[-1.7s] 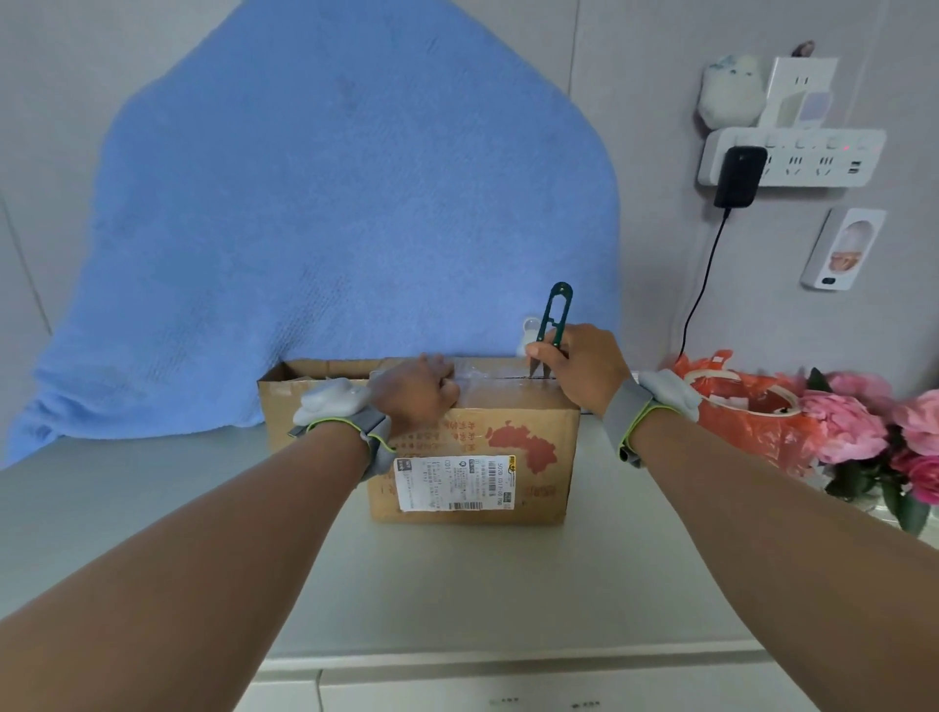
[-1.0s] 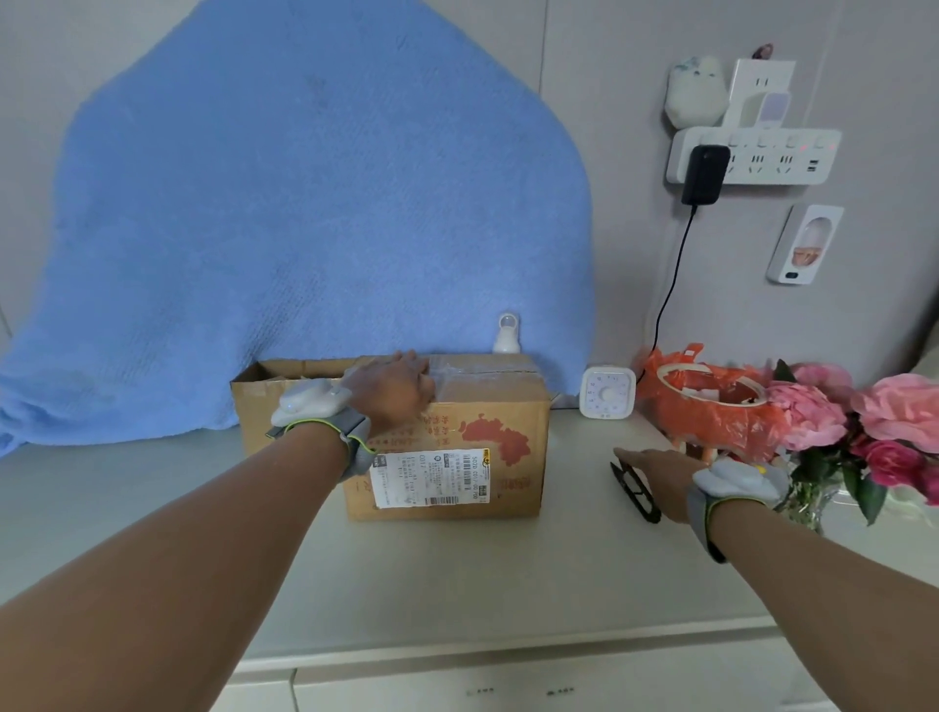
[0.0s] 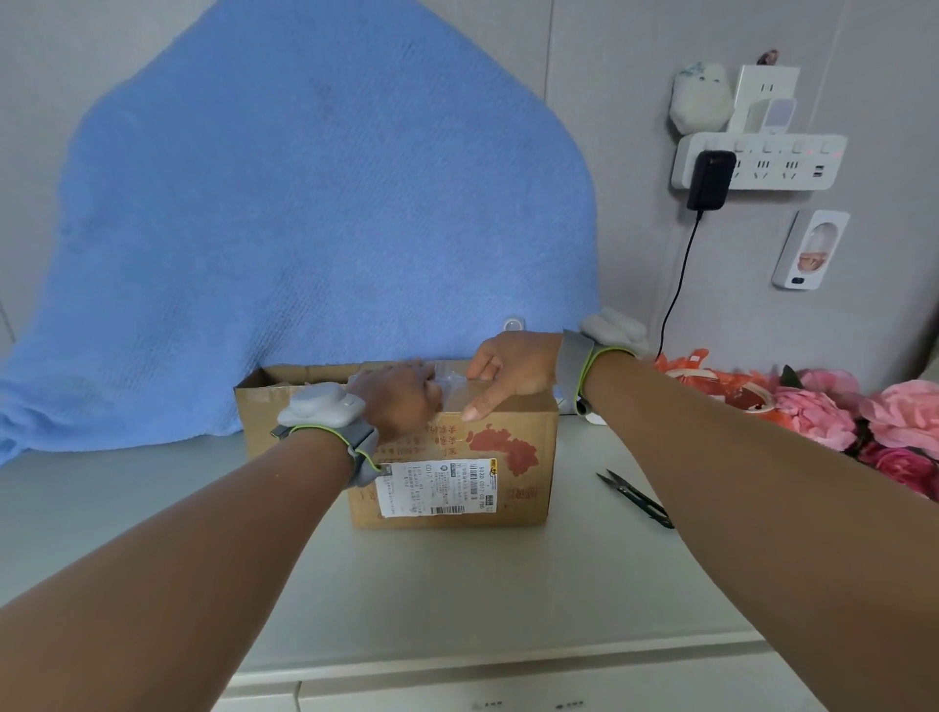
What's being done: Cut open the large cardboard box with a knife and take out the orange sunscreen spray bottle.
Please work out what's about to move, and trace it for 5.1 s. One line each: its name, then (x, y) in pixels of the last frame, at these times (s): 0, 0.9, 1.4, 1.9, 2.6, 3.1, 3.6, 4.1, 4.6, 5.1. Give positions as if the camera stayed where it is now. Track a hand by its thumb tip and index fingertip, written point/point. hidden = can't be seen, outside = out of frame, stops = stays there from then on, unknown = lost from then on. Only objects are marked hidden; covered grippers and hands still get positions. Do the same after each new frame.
large cardboard box with shipping label: (455, 448) (452, 441) (451, 444) (452, 441) (454, 447) (454, 450) (456, 451) (452, 465) (440, 470) (438, 470)
dark green thread snips: (638, 499) (638, 499) (638, 499) (638, 499) (638, 499) (638, 499) (616, 490) (505, 286) (443, 394) (425, 414)
left hand: (433, 377)/(433, 382) (390, 350)/(375, 376) (409, 391)/(397, 358) (392, 378)/(370, 353) (414, 381)/(360, 372) (429, 385)/(396, 375) (431, 383)/(397, 371) (439, 365)/(399, 380) (403, 382)/(447, 396) (406, 375)/(444, 387)
right hand: (461, 418)/(468, 380) (482, 379)/(497, 387) (479, 425)/(491, 387) (484, 426)/(521, 354) (523, 400)/(564, 370) (615, 434)/(619, 445) (623, 496)/(634, 495) (495, 287)/(493, 281) (495, 343)/(494, 392) (474, 375)/(453, 390)

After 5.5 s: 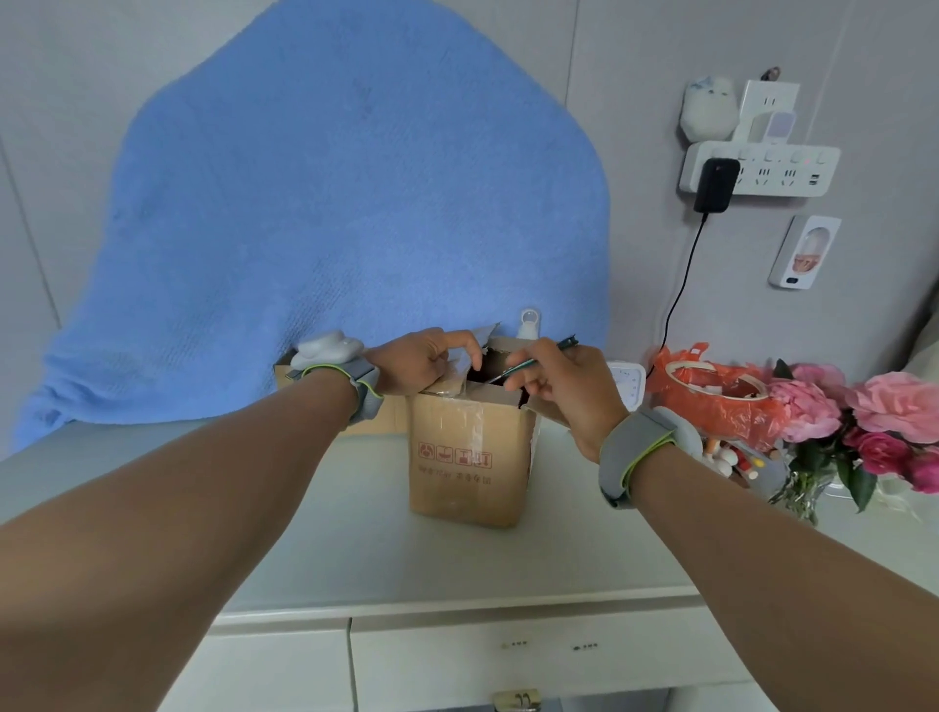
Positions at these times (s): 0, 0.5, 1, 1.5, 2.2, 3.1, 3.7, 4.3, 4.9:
large cardboard box with shipping label: (472, 439) (472, 440) (476, 439) (480, 426) (464, 426) (463, 418) (462, 421) (456, 431) (448, 422)
dark green thread snips: (531, 363) (514, 380) (516, 372) (558, 338) (644, 398) (609, 470) stops
left hand: (443, 353)/(476, 363) (445, 356)/(477, 371) (447, 356)/(480, 364) (443, 300)/(440, 332) (416, 339)/(430, 328) (395, 318)/(405, 296) (376, 319)/(395, 303) (423, 374)/(381, 342) (353, 370)/(356, 362)
right hand: (530, 347)/(505, 364) (526, 351)/(506, 371) (529, 346)/(503, 367) (560, 327)/(537, 332) (634, 393)/(622, 385) (545, 317)/(539, 315) (493, 370)/(520, 336) (499, 373)/(543, 356) (492, 374)/(537, 375)

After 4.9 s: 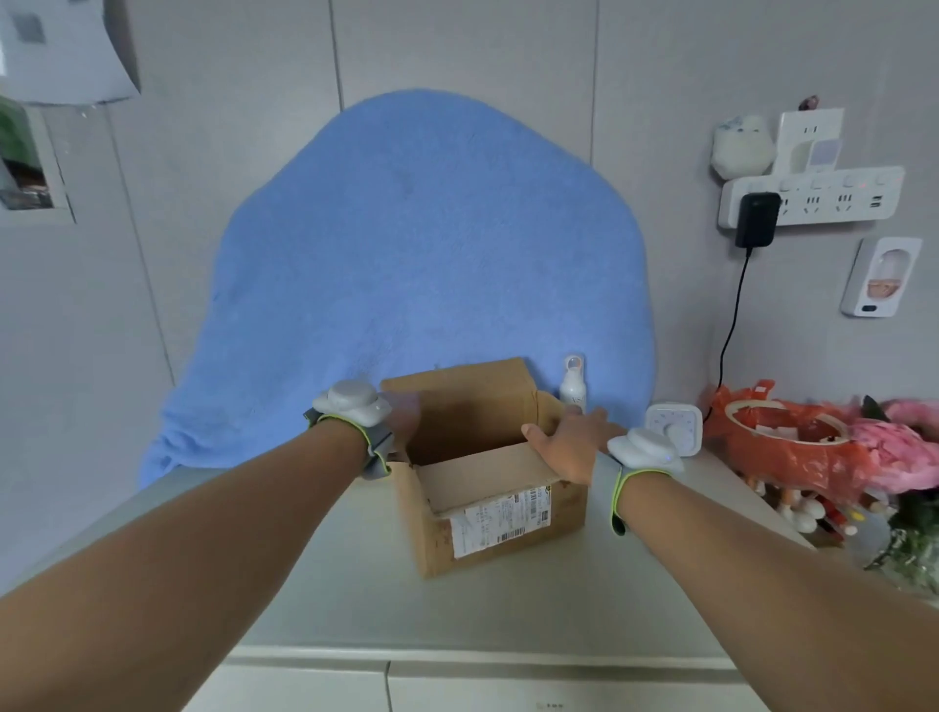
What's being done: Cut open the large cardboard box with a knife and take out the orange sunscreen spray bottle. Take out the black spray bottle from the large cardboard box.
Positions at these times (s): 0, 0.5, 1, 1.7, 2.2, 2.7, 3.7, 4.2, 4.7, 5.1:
large cardboard box with shipping label: (484, 470) (485, 486) (483, 494) (488, 562) (492, 526) (441, 500) (445, 498) (450, 481) (435, 491) (387, 497)
orange spray bottle: hidden hidden (479, 472) (505, 463) (475, 474) (589, 419) (604, 448) stops
black spray bottle: hidden hidden (407, 557) (407, 557) (407, 557) (407, 557) (407, 557) (373, 533) (357, 530) (343, 426)
left hand: (396, 421)/(400, 412) (394, 426)/(396, 426) (406, 406)/(397, 393) (418, 435)/(408, 425) (413, 419)/(406, 411) (357, 414)/(354, 404) (356, 414)/(353, 403) (363, 422)/(355, 409) (352, 424)/(348, 414) (295, 413)/(296, 405)
right hand: (524, 423)/(573, 421) (531, 458)/(555, 451) (552, 500)/(579, 479) (453, 542)/(436, 481) (450, 481)/(449, 470) (592, 325)/(614, 327) (586, 399)/(600, 367) (414, 518)/(416, 496) (413, 512)/(403, 484) (373, 426)/(395, 383)

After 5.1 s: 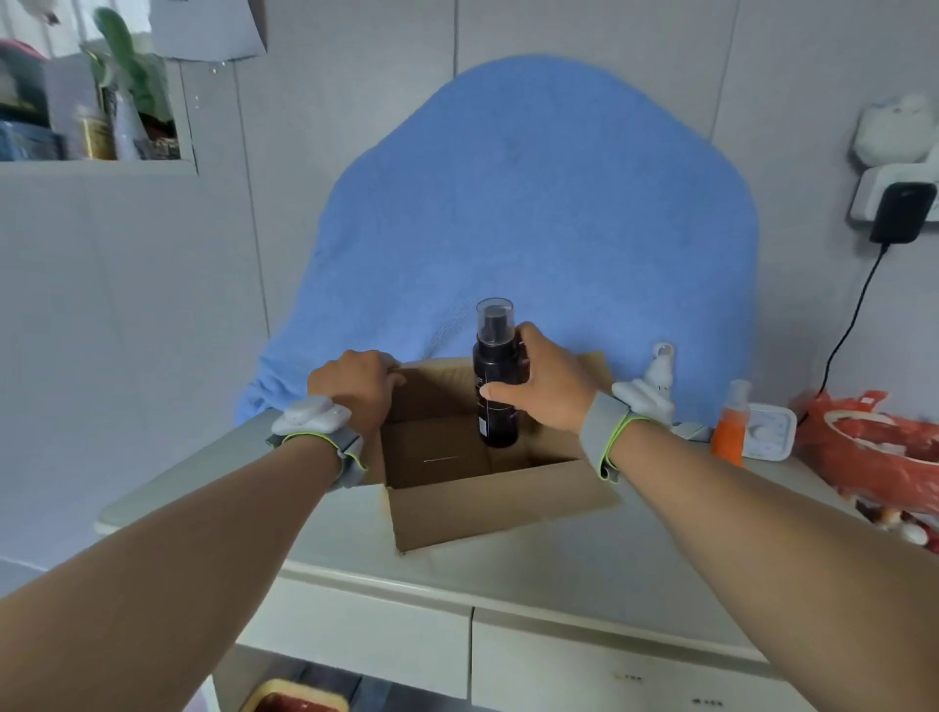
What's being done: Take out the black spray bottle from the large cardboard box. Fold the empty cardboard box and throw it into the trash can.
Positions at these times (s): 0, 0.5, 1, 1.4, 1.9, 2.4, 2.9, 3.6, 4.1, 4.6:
large cardboard box with shipping label: (477, 458) (391, 441) (394, 434) (391, 432) (341, 430) (348, 433) (328, 425) (384, 437) (380, 449) (385, 459)
small plain cardboard box: (525, 419) (525, 419) (525, 419) (525, 419) (477, 407) (485, 408) (494, 368) (443, 180) (376, 336) (358, 348)
black spray bottle: (497, 376) (573, 378) (595, 459) stops
left hand: (400, 368)/(399, 361) (294, 378)/(289, 377) (296, 378)/(296, 379) (291, 376)/(296, 377) (253, 392)/(238, 402) (261, 390)/(248, 394) (223, 401)/(225, 405) (297, 372)/(293, 369) (281, 382)/(287, 388) (290, 375)/(292, 389)
right hand: (480, 388)/(502, 349) (550, 364)/(584, 355) (576, 457)/(601, 438) (541, 382)/(561, 335) (503, 387)/(500, 372) (491, 399)/(489, 406) (506, 352)/(509, 356) (478, 227)/(476, 236) (437, 344)/(446, 347) (419, 368)/(438, 373)

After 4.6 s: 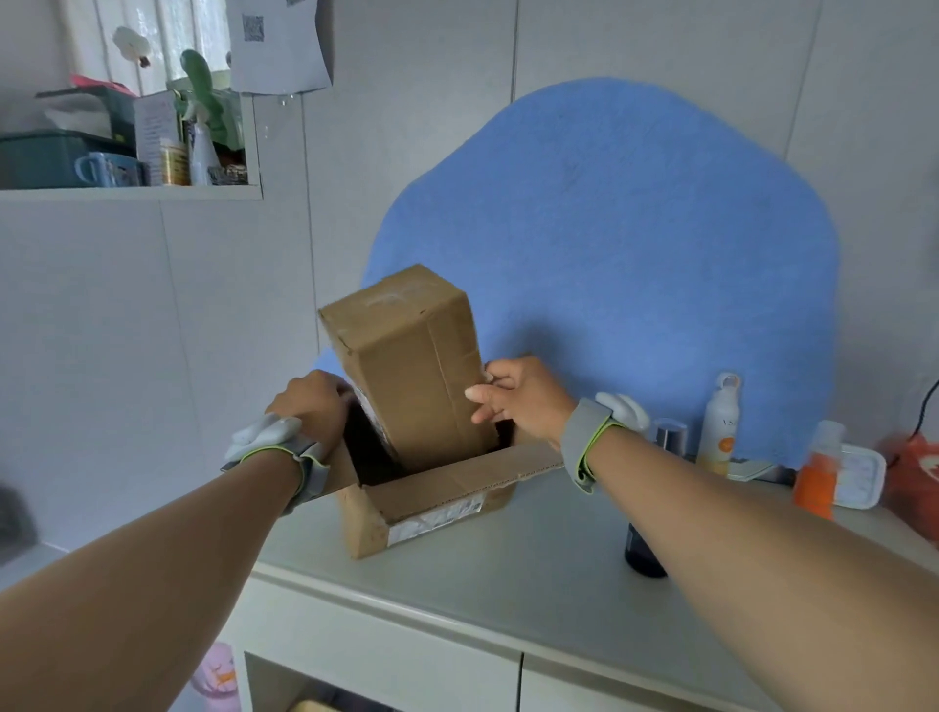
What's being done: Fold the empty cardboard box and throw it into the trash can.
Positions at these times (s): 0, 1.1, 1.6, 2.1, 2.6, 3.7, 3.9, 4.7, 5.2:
large cardboard box with shipping label: (433, 484) (427, 487) (371, 537) outside outside outside outside (394, 702) (394, 702)
small plain cardboard box: (411, 370) outside outside outside outside outside outside outside hidden
left hand: (343, 395)/(344, 409) (326, 408)/(332, 408) (245, 456)/(272, 456) outside outside outside outside (310, 518)/(302, 521) (534, 496)/(529, 492)
right hand: (472, 394)/(491, 399) (477, 430)/(505, 403) (467, 444)/(483, 443) (208, 608)/(232, 613) outside outside outside (370, 621)/(365, 635) (586, 543)/(577, 546)

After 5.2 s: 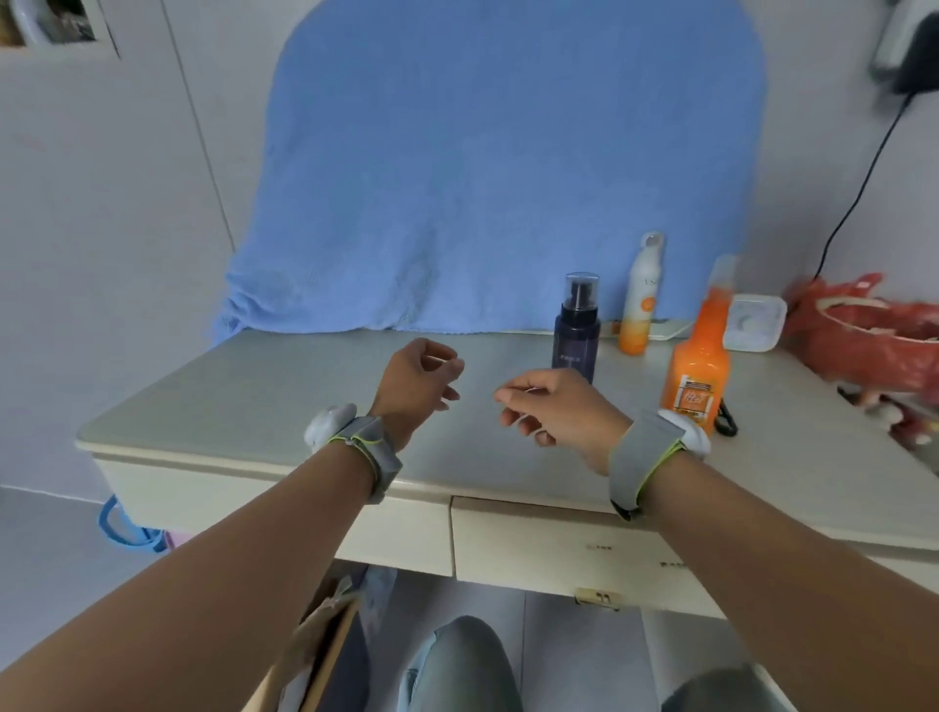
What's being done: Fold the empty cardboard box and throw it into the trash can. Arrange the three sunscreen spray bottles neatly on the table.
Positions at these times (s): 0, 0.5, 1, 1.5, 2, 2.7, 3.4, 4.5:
black spray bottle: (577, 335) (572, 351) (571, 354) (555, 345) (583, 344) (591, 347) (604, 369) (598, 362)
left hand: (456, 360)/(453, 359) (582, 370)/(555, 344) (594, 402)/(576, 375) (588, 363)/(582, 358) (597, 374)/(598, 362) (593, 373)/(599, 360) (614, 394)/(601, 377) (588, 376)/(589, 344)
right hand: (502, 393)/(496, 398) (591, 400)/(588, 401) (597, 409)/(594, 411) (578, 403)/(596, 384) (572, 408)/(597, 379) (576, 415)/(595, 375) (572, 421)/(601, 368) (609, 385)/(591, 376)

